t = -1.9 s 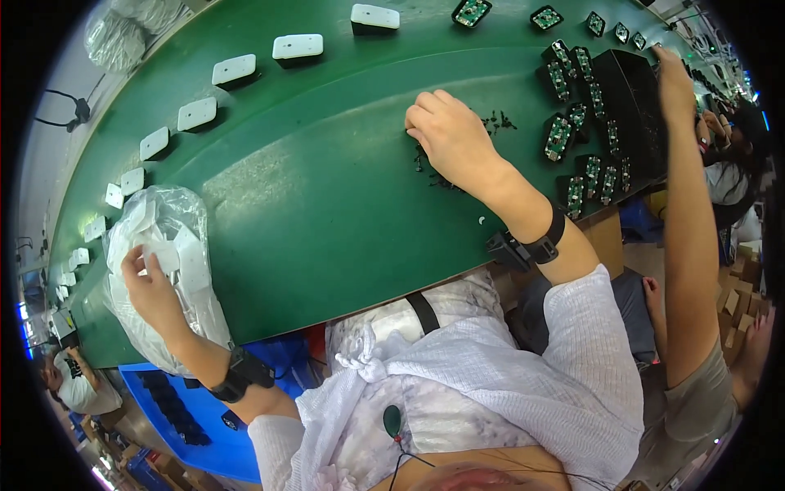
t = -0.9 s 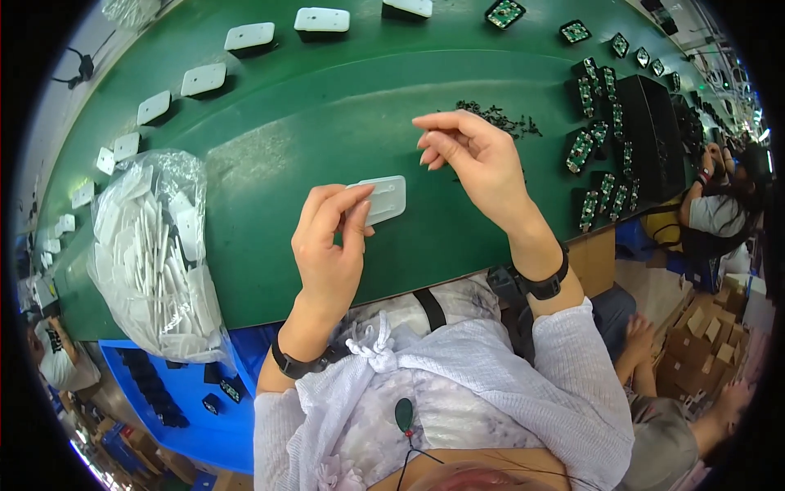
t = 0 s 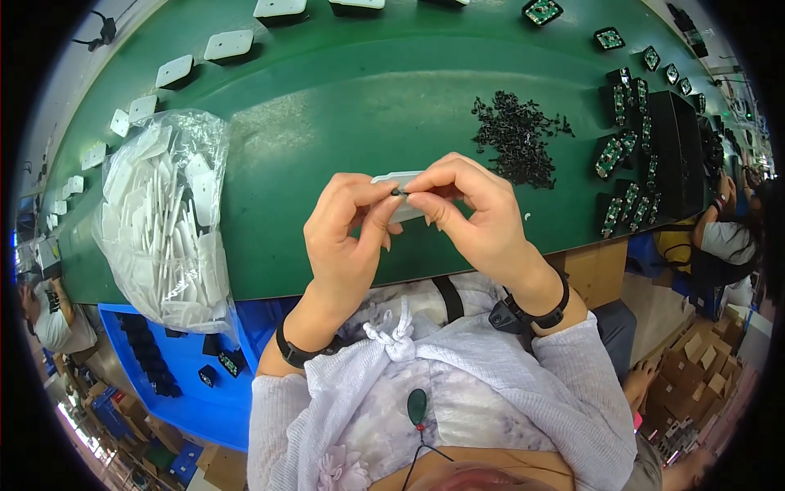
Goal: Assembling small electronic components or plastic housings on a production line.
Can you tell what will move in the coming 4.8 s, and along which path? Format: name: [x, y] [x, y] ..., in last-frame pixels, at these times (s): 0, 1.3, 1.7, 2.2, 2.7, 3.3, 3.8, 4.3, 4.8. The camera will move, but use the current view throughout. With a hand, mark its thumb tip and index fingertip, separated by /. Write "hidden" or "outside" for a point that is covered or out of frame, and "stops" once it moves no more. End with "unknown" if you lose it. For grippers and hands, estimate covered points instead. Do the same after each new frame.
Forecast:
white plastic cover: [402, 194] [407, 207] [365, 174] [323, 153] [343, 168] hidden hidden [340, 159] [339, 179]
black charger housing: [614, 101] [614, 101] [614, 101] [578, 73] [393, 155] [338, 171] [331, 171] [327, 131] [309, 178]
small black plastic pin: [399, 191] hidden [354, 171] [323, 147] [350, 166] hidden hidden hidden hidden
left hand: [391, 199]/[390, 189] [391, 221]/[394, 212] [329, 160]/[342, 146] [330, 151]/[301, 117] [331, 189]/[325, 141] [313, 199]/[330, 156] [306, 202]/[321, 161] [328, 176]/[330, 164] [334, 203]/[345, 191]
right hand: [415, 199]/[412, 185] [415, 213]/[436, 195] [488, 121]/[519, 79] [566, 72]/[576, 44] [422, 171]/[402, 140] [368, 180]/[346, 157] [365, 187]/[336, 160] [348, 152]/[332, 110] [344, 170]/[329, 134]

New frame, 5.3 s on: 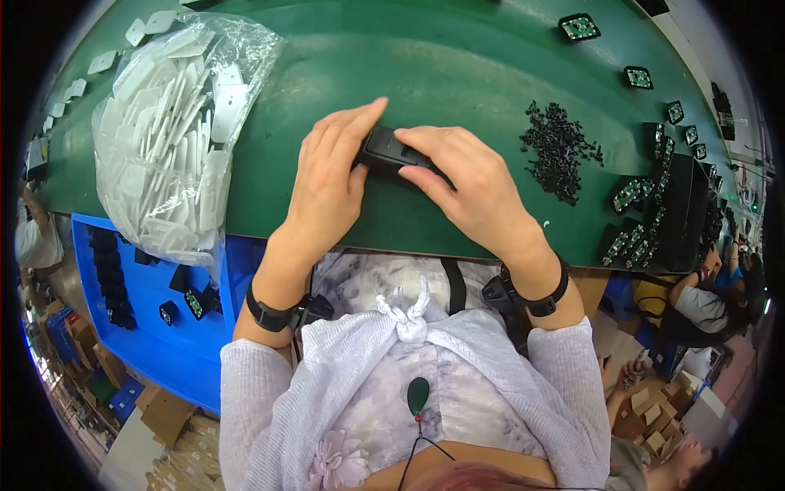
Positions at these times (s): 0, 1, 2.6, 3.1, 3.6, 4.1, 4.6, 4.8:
white plastic cover: [400, 143] [399, 164] [424, 196] [414, 152] [417, 153] [421, 165] [373, 132] [396, 125]
black charger housing: [394, 151] [480, 100] [480, 100] [480, 100] [480, 100] [480, 100] [480, 97] [456, 100]
small black plastic pin: hidden [404, 170] [421, 168] [426, 162] [406, 164] [408, 162] [371, 125] [398, 122]
left hand: [356, 163]/[382, 103] [373, 185]/[395, 125] [412, 176]/[416, 170] [393, 159]/[402, 138] [405, 172]/[403, 165] [385, 153]/[401, 151] [371, 122]/[363, 95] [375, 147]/[378, 99]
right hand: [409, 174]/[407, 138] [443, 154]/[436, 134] [439, 169]/[445, 160] [442, 170]/[449, 166] [415, 171]/[428, 159] [418, 181]/[434, 162] [482, 115]/[490, 79] [468, 121]/[467, 79]

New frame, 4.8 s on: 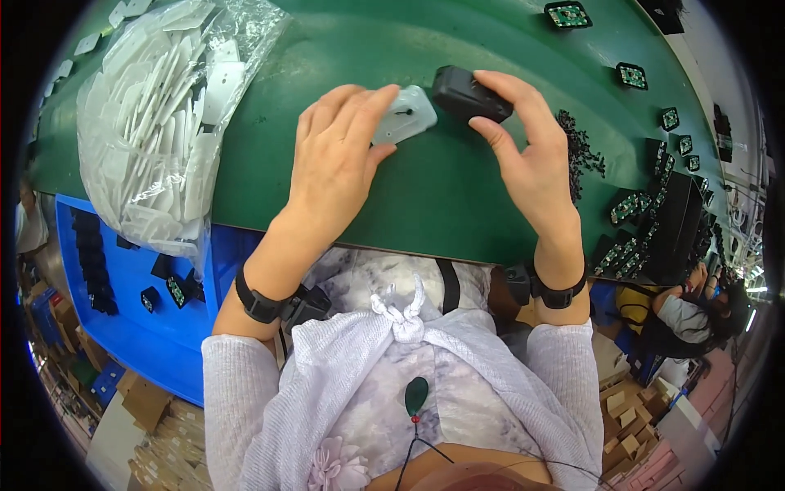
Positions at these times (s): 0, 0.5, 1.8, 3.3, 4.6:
white plastic cover: [402, 115] hidden [510, 98] outside outside
black charger housing: [471, 96] [401, 125] [495, 56] outside outside
left hand: [377, 136]/[387, 86] [336, 136]/[385, 101] [432, 134]/[433, 103] [149, 121]/[145, 108] [178, 81]/[182, 56]
right hand: [480, 119]/[484, 76] [430, 137]/[408, 102] [489, 101]/[489, 51] outside [558, 136]/[566, 133]

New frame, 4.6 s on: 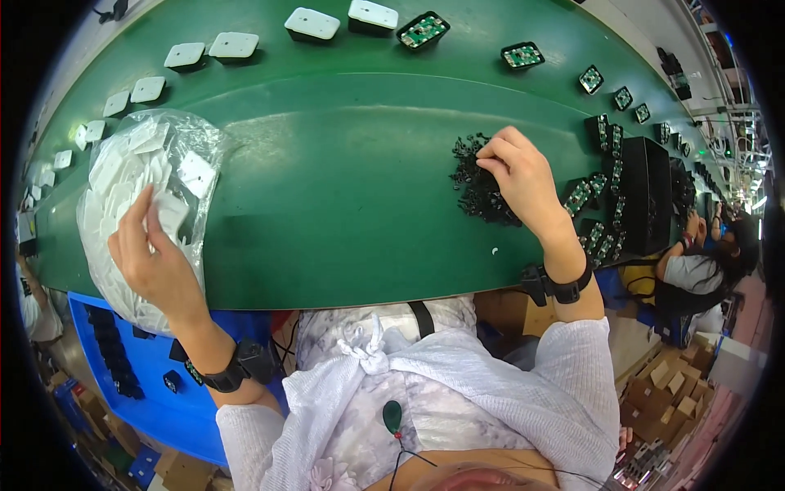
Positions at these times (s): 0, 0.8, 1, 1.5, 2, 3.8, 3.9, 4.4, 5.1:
white plastic cover: [168, 215] [382, 232] [373, 211] [373, 200] [378, 221] hidden hidden hidden [346, 172]
black charger housing: [423, 32] [423, 32] [423, 32] [423, 32] [423, 32] [336, 187] [336, 187] [339, 182] [325, 144]
small black plastic pin: hidden [381, 207] [372, 207] [366, 215] hidden hidden hidden hidden hidden
left hand: [158, 205]/[154, 186] [369, 214]/[375, 195] [361, 211]/[366, 191] [361, 221]/[365, 210] [363, 230]/[367, 223] [307, 208]/[329, 174] [308, 209]/[330, 176] [328, 207]/[331, 167] [338, 204]/[335, 176]
right hand: [485, 160]/[491, 154] [389, 214]/[392, 208] [383, 215]/[387, 207] [378, 217]/[386, 215] [382, 230]/[394, 219] [365, 196]/[347, 164] [365, 197]/[346, 165] [367, 180]/[355, 151] [358, 165]/[355, 110]

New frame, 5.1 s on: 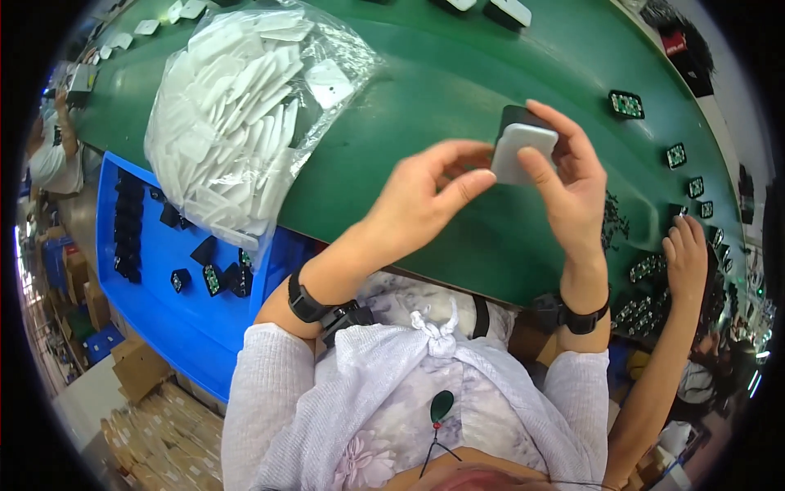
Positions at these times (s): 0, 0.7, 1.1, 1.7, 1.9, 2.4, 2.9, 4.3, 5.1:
white plastic cover: [524, 155] [505, 139] [501, 151] [528, 123] [577, 79] [553, 50] [517, 27] stops
black charger housing: [518, 120] [495, 115] [497, 122] [513, 99] [571, 55] [542, 59] [515, 42] stops
white plastic cover: hidden hidden hidden hidden hidden hidden [449, 154] [510, 192] [505, 198]
small black plastic pin: hidden hidden hidden hidden hidden hidden hidden [516, 191] [500, 203]
left hand: [488, 178]/[486, 152] [492, 165]/[478, 128] [482, 167]/[477, 143] [460, 146]/[454, 119] [303, 94]/[303, 71] [300, 81]/[300, 62] [427, 157]/[437, 151] [501, 196]/[510, 174] [489, 203]/[490, 200]
right hand: [522, 153]/[533, 105] [533, 130]/[519, 114] [516, 148]/[513, 122] [534, 118]/[537, 90] [573, 74]/[580, 47] [547, 44]/[545, 35] [571, 193]/[576, 184] [522, 203]/[530, 197] [518, 211]/[542, 185]

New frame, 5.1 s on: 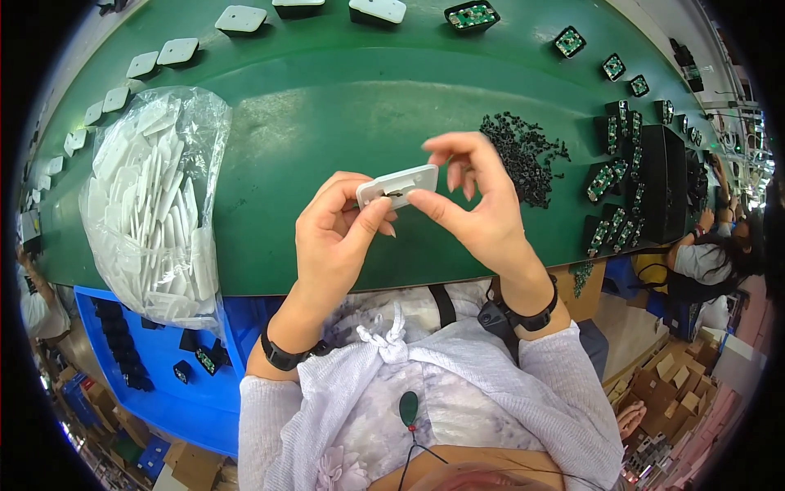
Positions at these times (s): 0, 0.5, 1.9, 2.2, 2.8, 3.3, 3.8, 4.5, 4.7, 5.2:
white plastic cover: [397, 187] [400, 171] hidden hidden [370, 152] [408, 82] [451, 19] [444, 8] stops
black charger housing: [471, 17] [471, 17] [348, 158] [354, 155] [350, 126] [396, 56] [444, 31] [437, 21] stops
small black plastic pin: [394, 194] [384, 171] hidden hidden hidden hidden hidden hidden hidden hidden
left hand: [382, 200]/[384, 195] [358, 170]/[364, 147] [318, 187]/[337, 141] [325, 193]/[348, 151] [358, 169]/[355, 153] [213, 170]/[205, 156] [166, 202]/[156, 191] [163, 208]/[154, 205] [167, 206]/[157, 204] [132, 207]/[138, 200]
right hand: [417, 193]/[431, 155] [412, 172]/[427, 156] [388, 165]/[360, 139] [392, 168]/[364, 147] [383, 149]/[367, 105] [421, 74]/[426, 25] [446, 11]/outside [484, 41]/[491, 36] [502, 113]/[508, 102] [515, 94]/[520, 90]

